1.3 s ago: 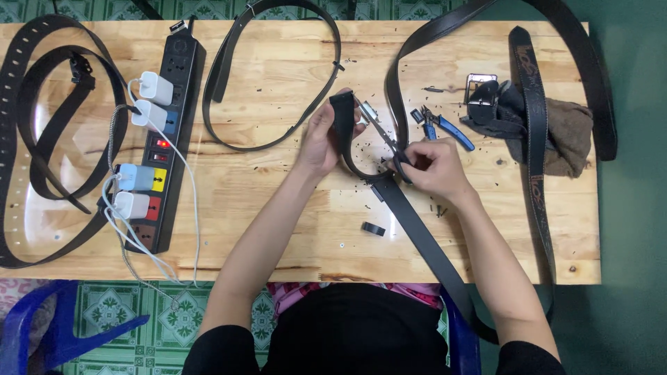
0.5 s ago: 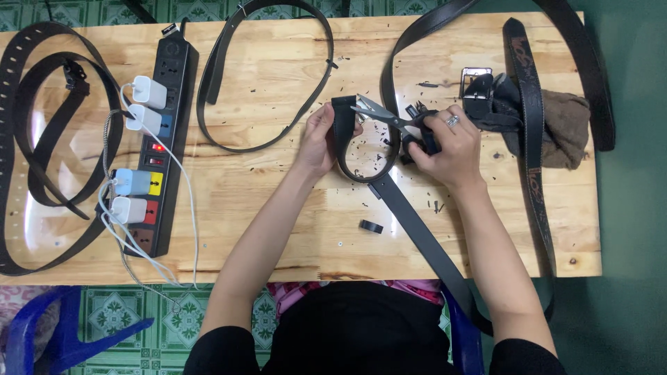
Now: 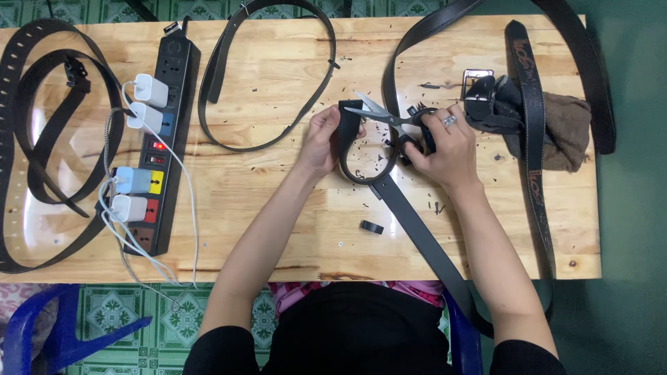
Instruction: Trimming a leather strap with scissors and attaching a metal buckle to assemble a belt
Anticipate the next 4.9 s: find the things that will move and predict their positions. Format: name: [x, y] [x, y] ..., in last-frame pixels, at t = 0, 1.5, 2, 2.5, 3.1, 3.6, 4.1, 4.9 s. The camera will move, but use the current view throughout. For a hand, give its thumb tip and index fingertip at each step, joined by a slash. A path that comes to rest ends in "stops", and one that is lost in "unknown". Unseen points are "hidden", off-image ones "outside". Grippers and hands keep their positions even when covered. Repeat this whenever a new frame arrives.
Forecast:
black-handled scissors: [397, 121] [394, 125] [419, 106] [404, 110] [434, 100] [453, 94] [443, 113] [404, 119]
long plain black leather strap: [406, 40] [407, 39] [407, 40] [403, 40] [409, 38] [409, 38] [415, 35] [392, 36]
left hand: [337, 107]/[352, 113] [342, 108]/[355, 116] [338, 101]/[352, 110] [345, 110]/[355, 109] [363, 118]/[370, 115] [372, 125]/[376, 122] [363, 182]/[372, 189] [315, 129]/[300, 134]
right hand: [406, 136]/[424, 125] [396, 143]/[411, 135] [416, 130]/[432, 123] [409, 135]/[426, 127] [425, 123]/[435, 120] [426, 117]/[443, 131] [414, 134]/[429, 145] [379, 152]/[389, 153]

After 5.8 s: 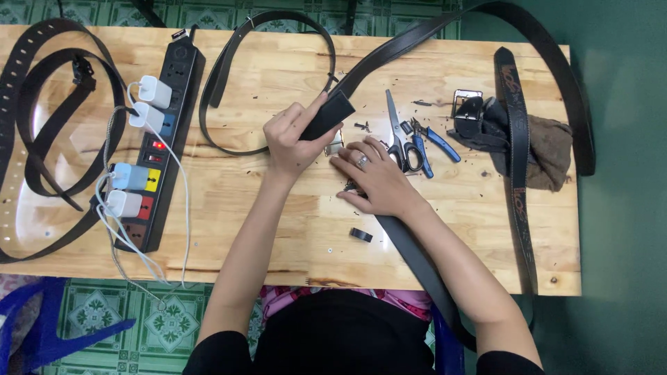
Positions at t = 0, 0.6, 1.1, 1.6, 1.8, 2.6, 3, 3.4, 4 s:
long plain black leather strap: [391, 49] [388, 69] stops
gold and silver metal clamp buckle: [335, 143] [343, 150] [351, 157] [352, 160] [356, 160] [402, 138] [391, 146] [403, 153] [412, 141]
left hand: [338, 119]/[326, 95] [341, 147]/[350, 120] [329, 121]/[335, 129] [302, 113]/[344, 139] [305, 114]/[344, 139] [365, 145]/[366, 133] [363, 153]/[360, 132] [351, 137]/[364, 124] [365, 152]/[373, 129]
right hand: [335, 195]/[333, 160] [343, 189]/[344, 160] [352, 174]/[350, 160] [355, 169]/[353, 157] [358, 165]/[356, 153] [396, 140]/[417, 138] [382, 152]/[399, 157] [403, 145]/[403, 157] [420, 135]/[424, 146]

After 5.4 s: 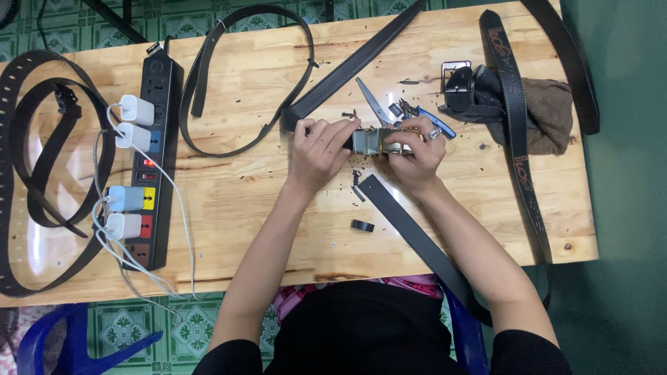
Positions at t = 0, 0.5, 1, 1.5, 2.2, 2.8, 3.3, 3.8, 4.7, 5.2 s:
gold and silver metal clamp buckle: [379, 142] [386, 140] [394, 137] [395, 126] [397, 124] [400, 130] [392, 132] [387, 140] [389, 131] [405, 124]
right hand: [390, 124]/[388, 142] [399, 120]/[397, 139] [404, 117]/[399, 137] [397, 119]/[404, 119] [374, 137]/[394, 124] [376, 133]/[391, 109] [374, 138]/[386, 113] [373, 150]/[377, 125] [374, 143]/[390, 116] [378, 143]/[399, 111]

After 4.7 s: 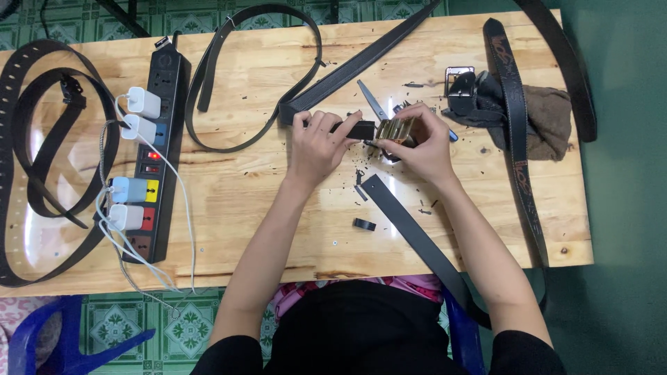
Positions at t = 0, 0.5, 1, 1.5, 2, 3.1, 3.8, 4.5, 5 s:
gold and silver metal clamp buckle: [395, 131] [411, 125] [397, 133] [390, 136] [395, 143] [397, 145] [386, 157] stops
left hand: [359, 138]/[362, 113] [358, 139]/[361, 111] [370, 165]/[382, 142] [372, 161]/[375, 149] [371, 160]/[369, 155] [344, 130]/[341, 131] [345, 134]/[344, 135] [344, 137]/[348, 139] [345, 137]/[349, 136]
right hand: [379, 142]/[396, 117] [384, 142]/[405, 112] [378, 151]/[393, 121] [369, 157]/[378, 112] [374, 160]/[379, 137] [375, 158]/[383, 136] [364, 162]/[367, 144] [362, 164]/[363, 138] [360, 166]/[369, 138]

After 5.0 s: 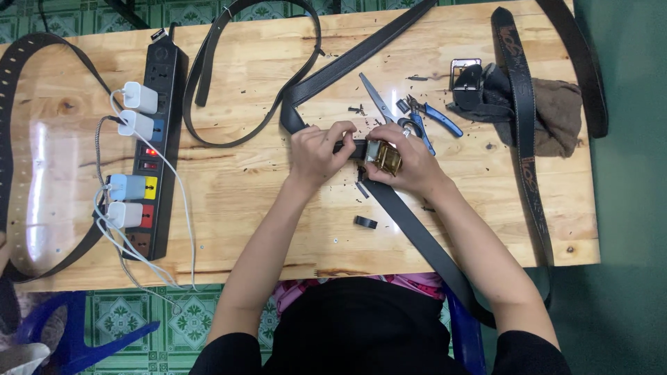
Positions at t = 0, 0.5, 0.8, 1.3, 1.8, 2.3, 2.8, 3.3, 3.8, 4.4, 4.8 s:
gold and silver metal clamp buckle: [382, 156] [378, 159] [377, 159] [374, 157] [388, 153] [411, 135] [389, 150] [380, 143] [390, 140] [377, 147] [377, 148]
left hand: [344, 133]/[349, 132] [350, 133]/[353, 133] [347, 132]/[354, 126] [347, 133]/[354, 125] [361, 151]/[357, 142] [364, 137]/[367, 123] [366, 137]/[366, 133] [362, 135]/[360, 137] [376, 154]/[362, 132] [363, 139]/[348, 129] [365, 140]/[351, 118]
right hand: [361, 163]/[369, 134] [359, 165]/[359, 140] [359, 164]/[358, 144] [362, 164]/[360, 140] [364, 162]/[374, 143] [383, 139]/[404, 127] [368, 154]/[382, 148] [365, 148]/[374, 149] [370, 140]/[379, 138] [358, 147]/[374, 139] [375, 139]/[386, 136]

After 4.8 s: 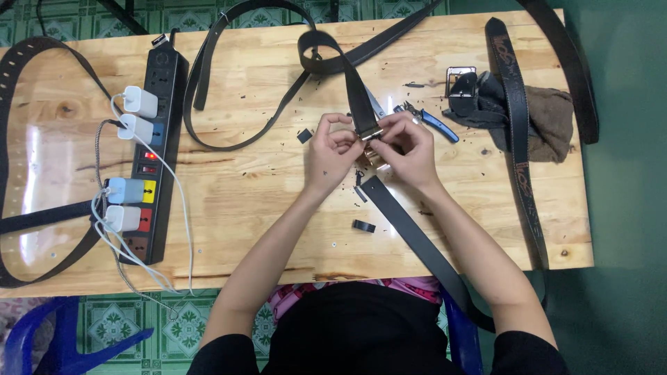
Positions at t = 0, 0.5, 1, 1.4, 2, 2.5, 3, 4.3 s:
left hand: [363, 143]/[350, 122] [357, 135]/[355, 120] [364, 142]/[359, 123] [370, 146]/[363, 125] [372, 150]/[365, 129] [369, 148]/[363, 128] [371, 144]/[362, 124] [370, 140]/[369, 127]
right hand: [373, 142]/[384, 139] [363, 148]/[383, 108] [373, 142]/[375, 120] [375, 140]/[376, 120] [376, 136]/[378, 123] [375, 144]/[377, 123] [372, 146]/[378, 122] [373, 143]/[381, 106]

